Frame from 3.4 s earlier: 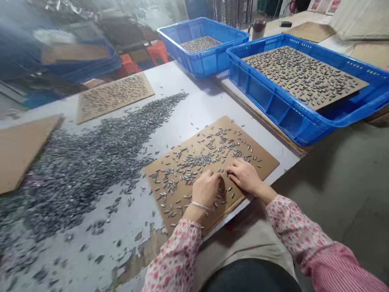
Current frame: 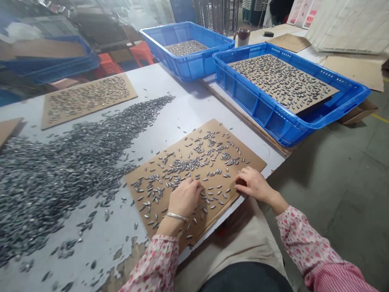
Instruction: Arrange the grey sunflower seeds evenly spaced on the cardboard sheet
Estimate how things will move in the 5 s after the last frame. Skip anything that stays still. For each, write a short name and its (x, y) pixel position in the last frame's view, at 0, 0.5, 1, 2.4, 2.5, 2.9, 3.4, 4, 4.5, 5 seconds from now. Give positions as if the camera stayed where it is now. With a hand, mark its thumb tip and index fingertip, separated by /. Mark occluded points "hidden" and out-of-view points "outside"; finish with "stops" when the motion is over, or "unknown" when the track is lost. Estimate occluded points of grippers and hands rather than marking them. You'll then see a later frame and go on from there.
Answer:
left hand: (200, 187)/(200, 191) (203, 185)/(203, 187) (219, 180)/(219, 181) (223, 179)/(222, 180) (221, 181)/(222, 182) (224, 183)/(224, 184) (223, 186)/(223, 188) (219, 172)/(218, 175) (223, 182)/(221, 187) (215, 187)/(218, 187)
right hand: (236, 185)/(238, 183) (231, 184)/(233, 184) (229, 184)/(231, 185) (238, 182)/(238, 184) (237, 185)/(238, 187) (235, 191)/(236, 189) (250, 166)/(248, 167) (252, 163)/(251, 160) unknown

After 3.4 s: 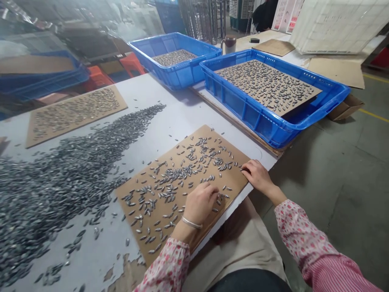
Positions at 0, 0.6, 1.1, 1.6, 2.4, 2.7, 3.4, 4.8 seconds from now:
left hand: (217, 193)/(217, 195) (213, 178)/(212, 181) (217, 188)/(215, 194) (209, 194)/(212, 193) (222, 187)/(221, 187) (219, 177)/(219, 177) (223, 188)/(224, 190) (225, 174)/(225, 175)

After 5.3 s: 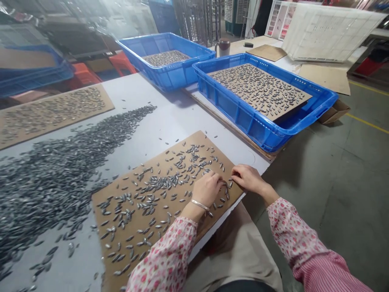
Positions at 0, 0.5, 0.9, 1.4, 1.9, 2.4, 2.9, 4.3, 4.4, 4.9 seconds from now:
left hand: (222, 182)/(220, 182) (223, 171)/(221, 172) (222, 174)/(222, 175) (216, 176)/(216, 177) (221, 174)/(221, 174) (211, 193)/(209, 194) (226, 191)/(226, 195) (203, 196)/(202, 198) (203, 190)/(202, 191) (203, 186)/(202, 189)
right hand: (233, 178)/(233, 178) (231, 173)/(229, 172) (222, 164)/(221, 164) (222, 164)/(220, 164) (240, 182)/(240, 183) (221, 188)/(221, 188) (231, 188)/(230, 187) (213, 176)/(213, 178) (216, 174)/(215, 175) (213, 180)/(214, 180)

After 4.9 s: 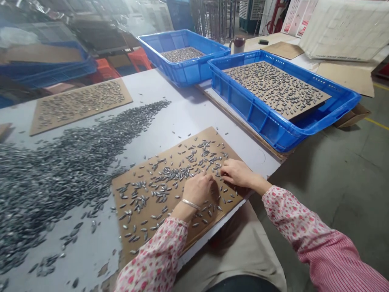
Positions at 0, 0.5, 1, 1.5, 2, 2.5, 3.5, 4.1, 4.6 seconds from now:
left hand: (213, 181)/(211, 183) (212, 182)/(210, 183) (211, 187)/(211, 189) (213, 190)/(211, 195) (194, 192)/(193, 194) (203, 187)/(201, 189) (200, 186)/(199, 188) (197, 195)/(198, 196) (194, 192)/(196, 194)
right hand: (222, 175)/(223, 175) (244, 172)/(242, 173) (251, 180)/(250, 181) (236, 182)/(235, 182) (214, 190)/(217, 190) (213, 185)/(215, 185) (208, 194)/(211, 194) (202, 185)/(201, 185) (205, 189)/(208, 188)

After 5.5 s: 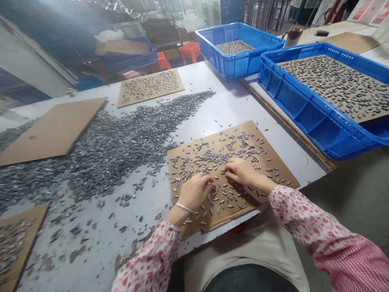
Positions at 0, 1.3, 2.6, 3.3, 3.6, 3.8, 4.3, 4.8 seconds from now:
left hand: (212, 184)/(213, 185) (223, 169)/(224, 171) (228, 164)/(226, 167) (225, 174)/(224, 176) (230, 168)/(229, 170) (236, 163)/(236, 163) (236, 167)/(238, 169) (243, 164)/(242, 165)
right hand: (226, 174)/(227, 173) (232, 162)/(233, 163) (236, 161)/(238, 162) (241, 164)/(241, 165) (244, 173)/(246, 175) (247, 162)/(246, 163) (243, 161)/(244, 162) (253, 161)/(255, 163)

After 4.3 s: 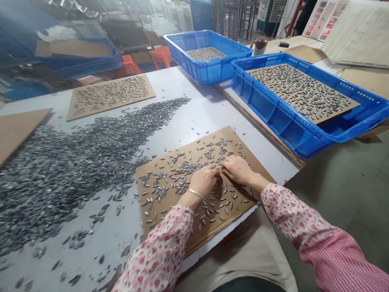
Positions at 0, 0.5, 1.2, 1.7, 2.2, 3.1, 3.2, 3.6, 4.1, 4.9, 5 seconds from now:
left hand: (217, 176)/(219, 177) (223, 172)/(223, 173) (228, 173)/(227, 174) (227, 176)/(225, 176) (230, 171)/(229, 174) (231, 175)/(229, 177) (231, 174)/(229, 176) (229, 174)/(229, 176) (227, 174)/(225, 177) (227, 172)/(226, 174) (230, 167)/(230, 169)
right hand: (223, 169)/(225, 170) (233, 168)/(235, 169) (238, 173)/(239, 174) (241, 174)/(240, 173) (236, 173)/(238, 174) (238, 173)/(238, 172) (238, 173)/(239, 173) (234, 169)/(235, 169) (243, 164)/(243, 165) (242, 165)/(244, 167) (239, 162)/(240, 163)

